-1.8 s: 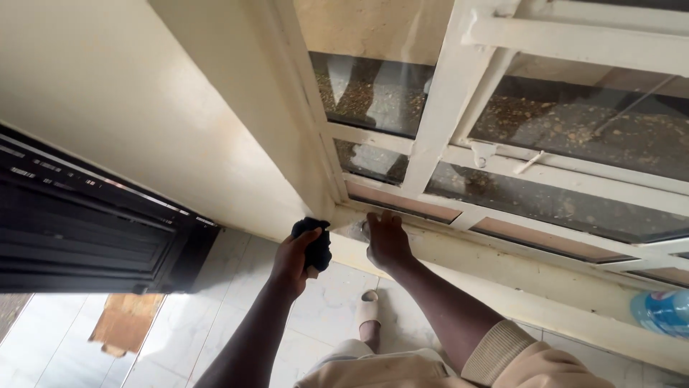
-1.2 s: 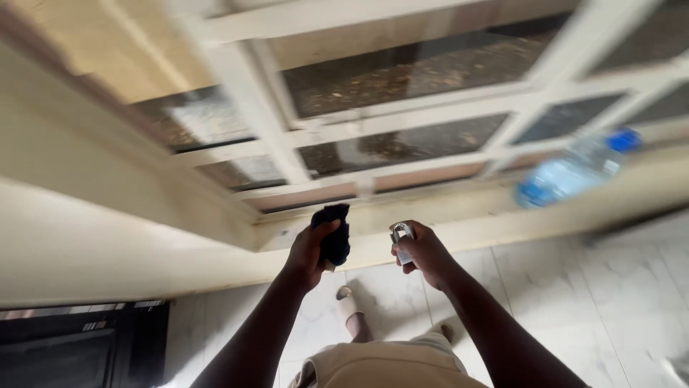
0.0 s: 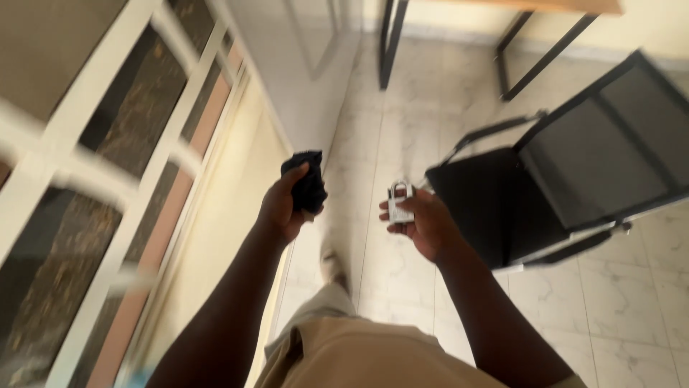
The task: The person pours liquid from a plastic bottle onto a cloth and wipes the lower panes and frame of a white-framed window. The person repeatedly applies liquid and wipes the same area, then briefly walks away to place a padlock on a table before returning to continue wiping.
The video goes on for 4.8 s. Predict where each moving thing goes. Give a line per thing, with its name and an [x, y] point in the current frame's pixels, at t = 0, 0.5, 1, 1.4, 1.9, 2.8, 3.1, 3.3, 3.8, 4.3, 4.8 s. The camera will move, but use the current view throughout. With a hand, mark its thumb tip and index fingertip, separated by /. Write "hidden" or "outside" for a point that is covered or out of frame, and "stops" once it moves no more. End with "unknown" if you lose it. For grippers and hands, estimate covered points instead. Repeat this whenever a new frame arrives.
dark navy cloth: [307, 181] [294, 138] [350, 94] [409, 18] outside outside outside outside outside [349, 20] [336, 86]
silver padlock: [401, 205] [405, 165] [477, 107] [530, 31] [528, 15] [472, 42] [464, 43] [459, 45] [452, 3] hidden hidden
left hand: [307, 165]/[310, 175] [291, 115]/[298, 127] [349, 71]/[353, 86] outside/[409, 13] outside outside outside outside/[391, 0] outside outside/[338, 15] [329, 88]/[322, 107]
right hand: [400, 200]/[397, 194] [413, 175]/[406, 155] [474, 121]/[467, 110] [527, 43]/[522, 44] [524, 26]/[523, 29] [471, 51]/[472, 52] [464, 54]/[466, 56] [462, 62]/[464, 63] [409, 9]/[409, 18] [346, 16]/[323, 15] [335, 69]/[317, 82]

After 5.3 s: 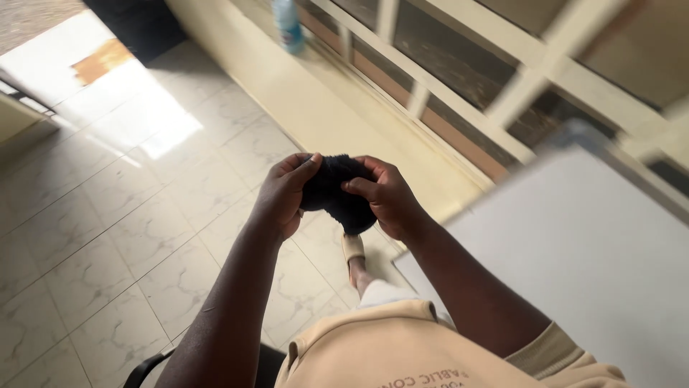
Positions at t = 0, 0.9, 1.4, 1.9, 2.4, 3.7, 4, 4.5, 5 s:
dark navy cloth: [339, 191] [190, 20] outside outside outside outside outside outside outside
left hand: [318, 154]/[320, 161] [170, 8]/[168, 3] outside outside outside outside outside outside outside
right hand: [342, 187]/[339, 169] outside outside outside outside outside outside outside outside

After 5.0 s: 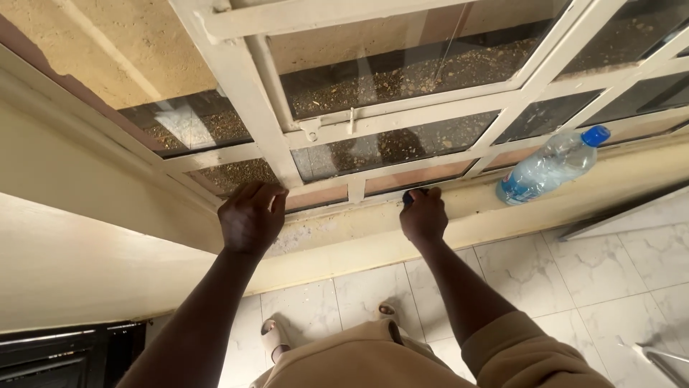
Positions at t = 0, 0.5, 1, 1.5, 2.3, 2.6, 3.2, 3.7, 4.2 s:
dark navy cloth: [409, 199] [405, 219] [360, 219] [423, 221] [392, 214] [416, 221] [400, 222] [401, 218] [390, 224]
left hand: [276, 191]/[281, 194] [276, 191]/[281, 196] [271, 190]/[277, 196] [292, 186]/[276, 196] [292, 191]/[279, 202] [289, 189]/[279, 200] [288, 189]/[279, 200] stops
right hand: [412, 205]/[410, 200] [419, 206]/[415, 201] [365, 213]/[362, 208] [436, 207]/[428, 207] [392, 214]/[391, 215] [425, 204]/[423, 204] [406, 210]/[403, 202] [410, 208]/[405, 200] [403, 208]/[400, 199]

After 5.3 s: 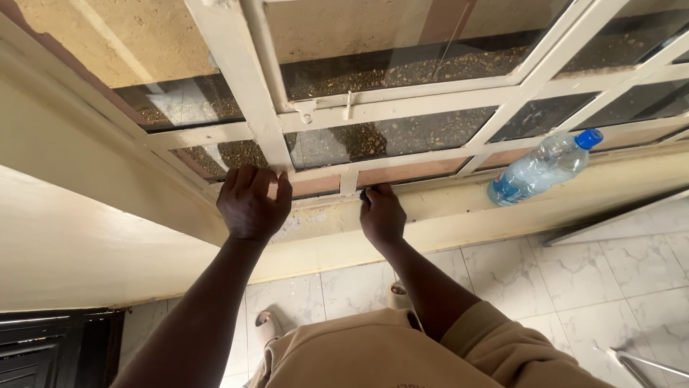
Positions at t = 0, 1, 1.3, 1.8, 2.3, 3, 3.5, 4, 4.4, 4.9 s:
dark navy cloth: [365, 197] [374, 209] [371, 199] [362, 202] [355, 212] [407, 207] [397, 210] [437, 202] [443, 185] [418, 192]
right hand: [364, 203]/[365, 196] [379, 195]/[378, 188] [372, 199]/[370, 191] [364, 197]/[365, 194] [357, 197]/[361, 195] [423, 190]/[425, 194] [416, 193]/[413, 203] [446, 187]/[442, 193] [442, 194]/[444, 192] [421, 198]/[418, 196]

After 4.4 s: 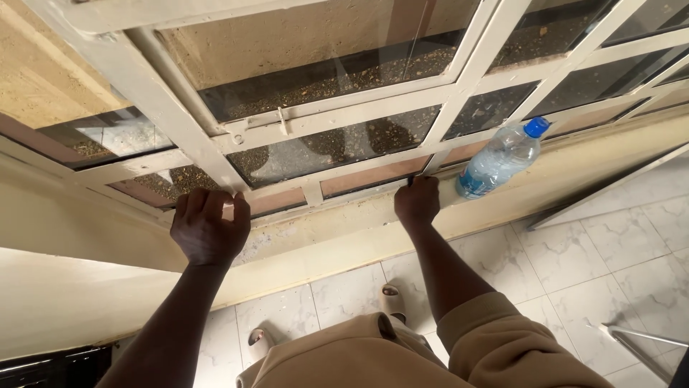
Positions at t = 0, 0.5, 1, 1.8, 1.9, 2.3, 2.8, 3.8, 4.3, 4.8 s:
dark navy cloth: [410, 181] [386, 191] [387, 190] [372, 197] [384, 206] [391, 211] [387, 211] [334, 207] [381, 206] [405, 196]
right hand: [409, 190]/[412, 187] [388, 197]/[386, 194] [389, 196]/[388, 191] [375, 200]/[374, 196] [385, 195]/[387, 192] [401, 195]/[399, 190] [396, 194]/[393, 190] [339, 209]/[333, 210] [402, 192]/[401, 187] [423, 180]/[430, 179]

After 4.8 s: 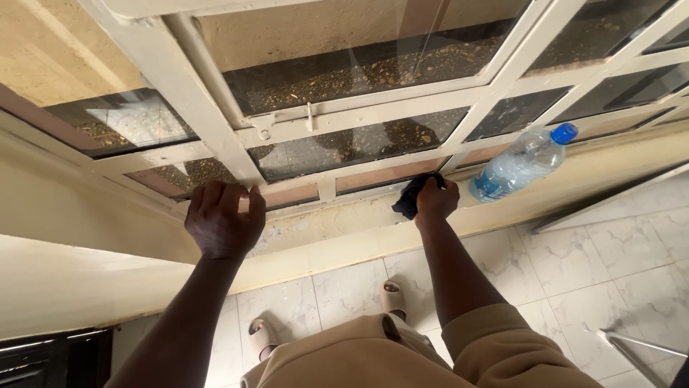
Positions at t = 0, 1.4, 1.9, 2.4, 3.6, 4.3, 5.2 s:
dark navy cloth: [412, 195] [322, 253] [325, 271] [316, 261] [338, 263] [403, 212] [394, 212]
left hand: [249, 189]/[245, 198] [315, 252]/[284, 217] [294, 227]/[298, 226] [269, 221]/[272, 228] [339, 237]/[336, 235] [284, 188]/[283, 180] [290, 183]/[298, 186]
right hand: [432, 181]/[439, 179] [334, 246]/[323, 229] [334, 253]/[323, 235] [358, 285]/[356, 273] [355, 227]/[349, 265] [427, 189]/[421, 190] [413, 191]/[419, 187]

